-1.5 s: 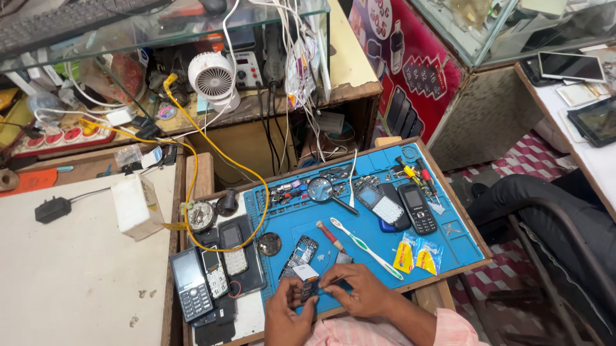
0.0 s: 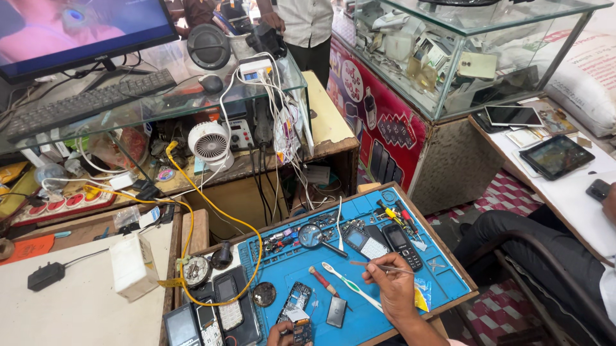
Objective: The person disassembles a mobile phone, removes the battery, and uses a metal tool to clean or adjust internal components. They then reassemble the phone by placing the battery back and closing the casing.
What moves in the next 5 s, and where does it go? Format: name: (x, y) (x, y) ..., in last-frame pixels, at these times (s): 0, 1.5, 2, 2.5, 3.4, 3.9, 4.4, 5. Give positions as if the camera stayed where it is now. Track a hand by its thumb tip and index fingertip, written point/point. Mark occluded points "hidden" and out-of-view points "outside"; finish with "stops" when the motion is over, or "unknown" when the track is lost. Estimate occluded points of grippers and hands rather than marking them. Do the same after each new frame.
phone circuit board with white-backed screen: (300, 325) (297, 318) (301, 328) (295, 322) (289, 316) (294, 319) stops
thin flat metal file: (381, 267) (389, 197) hidden hidden hidden hidden (350, 263) (354, 264)
left hand: (311, 328)/(295, 310) (306, 334)/(291, 316) outside/(295, 329) (306, 340)/(292, 323) (298, 333)/(282, 321) (300, 335)/(288, 321) (302, 333)/(290, 320) (301, 336)/(295, 327)
right hand: (371, 266)/(375, 263) (428, 192)/(413, 180) (455, 151)/(438, 141) (419, 162)/(404, 157) (374, 204)/(365, 196) (386, 212)/(379, 203) (340, 263)/(335, 254) (348, 264)/(347, 254)

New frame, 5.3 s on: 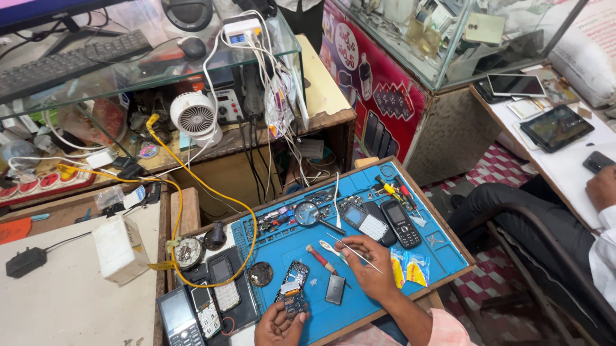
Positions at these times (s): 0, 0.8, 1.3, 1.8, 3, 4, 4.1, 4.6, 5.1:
phone circuit board with white-backed screen: (294, 297) (295, 298) (297, 301) (302, 305) (311, 313) stops
thin flat metal file: (354, 253) (353, 246) (353, 248) (357, 255) (345, 307) (349, 337) (349, 337) (346, 333) (344, 327)
left hand: (300, 315)/(292, 300) (305, 317)/(295, 302) (306, 319)/(298, 306) (310, 324)/(302, 309) (318, 326)/(311, 321) (319, 329)/(311, 329) stops
right hand: (345, 251)/(342, 242) (346, 248)/(346, 241) (345, 251)/(349, 239) (343, 258)/(347, 248) (324, 312)/(329, 306) (338, 332)/(326, 327) (341, 331)/(327, 327) (342, 331)/(326, 324) (332, 318)/(327, 319)

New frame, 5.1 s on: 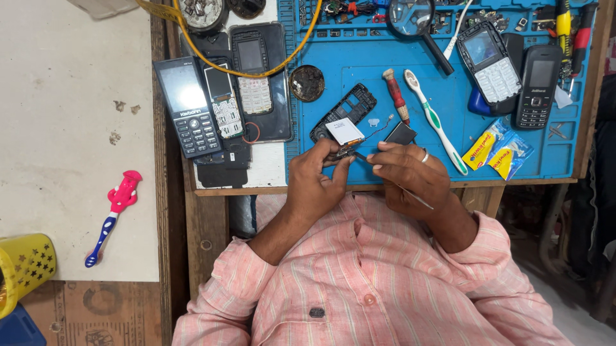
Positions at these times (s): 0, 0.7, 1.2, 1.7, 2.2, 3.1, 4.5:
thin flat metal file: (395, 183) (389, 183) (386, 182) (384, 189) (387, 184) (389, 186) outside
right hand: (380, 161)/(379, 165) (380, 172)/(373, 170) (377, 168)/(372, 168) (375, 186)/(370, 175) (379, 169)/(373, 171) (380, 171)/(373, 171) (615, 150)/outside

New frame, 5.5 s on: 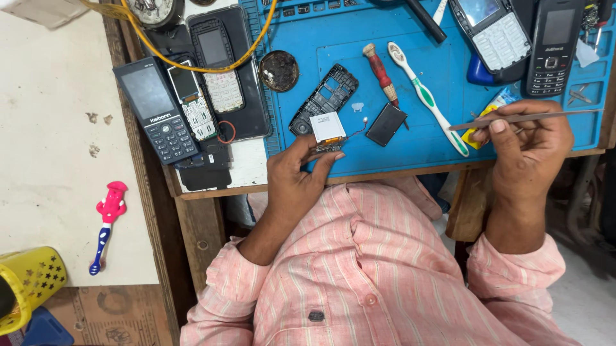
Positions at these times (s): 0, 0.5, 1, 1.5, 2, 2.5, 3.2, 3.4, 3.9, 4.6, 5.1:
thin flat metal file: (520, 118) (519, 119) (517, 122) (459, 136) outside (543, 103) (545, 109) (501, 126) stops
right hand: (496, 117)/(509, 115) (493, 119)/(507, 117) (490, 122)/(512, 112) (446, 137)/(474, 95) (569, 98)/(586, 83) (503, 122)/(511, 86) (502, 126)/(513, 91) (529, 117)/(544, 86) (614, 61)/outside (513, 109)/(535, 97) (472, 136)/(484, 123)

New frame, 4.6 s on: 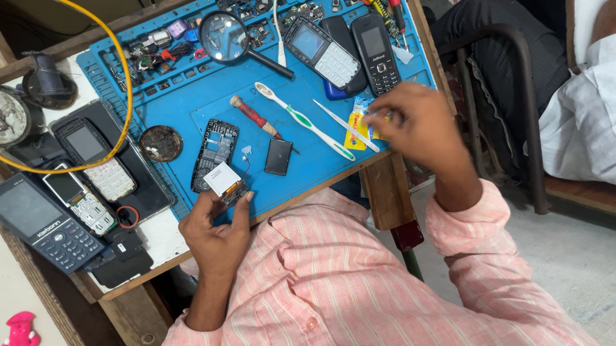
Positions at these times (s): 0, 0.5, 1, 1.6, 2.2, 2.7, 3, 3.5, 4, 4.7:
small translucent white plastic nozzle: (402, 55) (402, 55) (402, 55) (402, 62) (435, 104) (386, 168) (380, 172) (375, 172) (374, 172) (451, 109)
right hand: (366, 118)/(375, 104) (350, 148)/(355, 135) (429, 88)/(432, 78) (402, 69)/(411, 56) (432, 111)/(447, 102) (393, 170)/(394, 162) (385, 175)/(388, 168) (381, 173)/(384, 167) (380, 173)/(383, 168) (451, 115)/(452, 99)

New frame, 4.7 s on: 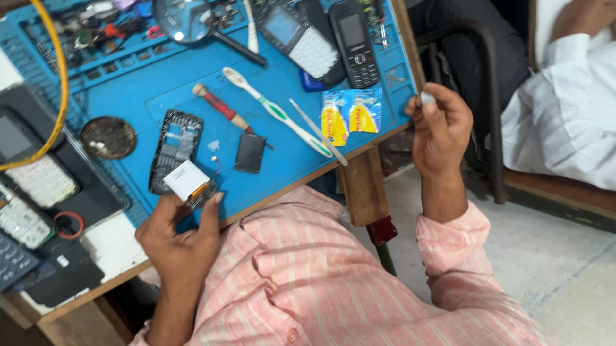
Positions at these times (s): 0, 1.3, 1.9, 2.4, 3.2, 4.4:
phone circuit board with white-backed screen: (191, 185) (195, 180) (202, 178) (185, 181) (211, 184) (218, 177)
thin flat metal file: (320, 133) (320, 133) (318, 126) (298, 119) (320, 107) (267, 139)
small translucent white plastic nozzle: (426, 99) (381, 56) stops
left hand: (215, 195)/(197, 192) (218, 192)/(198, 203) (221, 192)/(200, 199) (212, 195)/(196, 189) (229, 200)/(216, 197) (238, 195)/(218, 195)
right hand: (426, 105)/(427, 88) (326, 134)/(339, 121) (325, 141)/(334, 124) (320, 139)/(321, 120) (324, 107)/(318, 91) (251, 161)/(255, 154)

